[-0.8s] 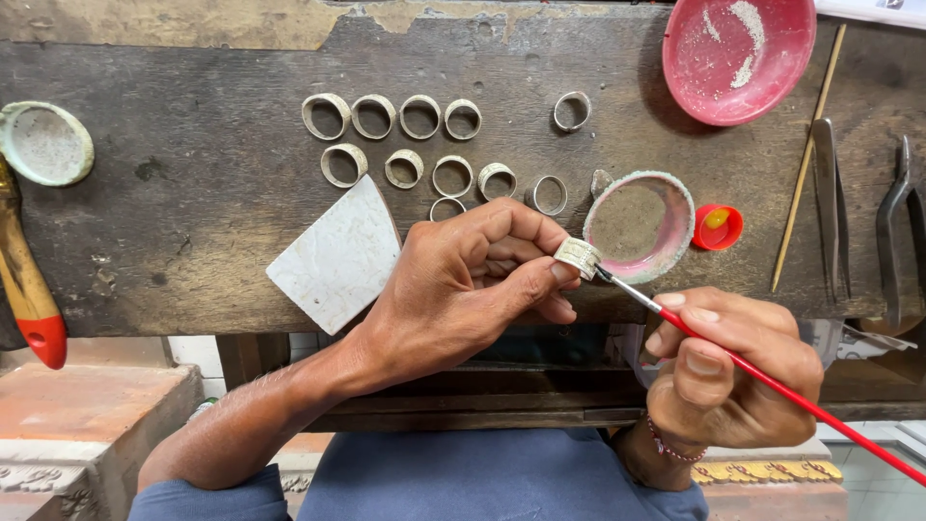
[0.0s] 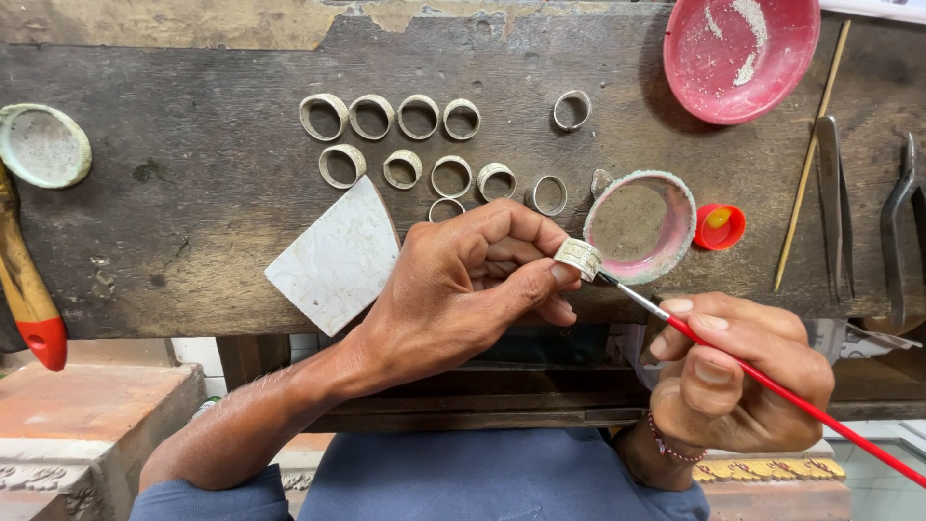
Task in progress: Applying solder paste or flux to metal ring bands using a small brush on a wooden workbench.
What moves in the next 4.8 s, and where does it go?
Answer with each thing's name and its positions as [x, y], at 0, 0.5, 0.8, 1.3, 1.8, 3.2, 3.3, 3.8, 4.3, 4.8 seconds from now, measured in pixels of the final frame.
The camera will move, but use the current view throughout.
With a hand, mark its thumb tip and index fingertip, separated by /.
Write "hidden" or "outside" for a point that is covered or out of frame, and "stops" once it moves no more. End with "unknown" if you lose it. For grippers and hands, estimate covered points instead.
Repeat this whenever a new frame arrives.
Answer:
thin red paintbrush: [762, 378] [762, 379] [761, 378] [775, 329] [762, 323] [762, 375] stops
right hand: [715, 351]/[715, 332] [710, 349]/[714, 329] [709, 345]/[712, 328] [708, 280]/[704, 269] [690, 273]/[689, 258] [708, 347]/[715, 326] [704, 348]/[712, 324] [720, 349]/[722, 331] [705, 343]/[708, 326] [711, 347]/[714, 330]

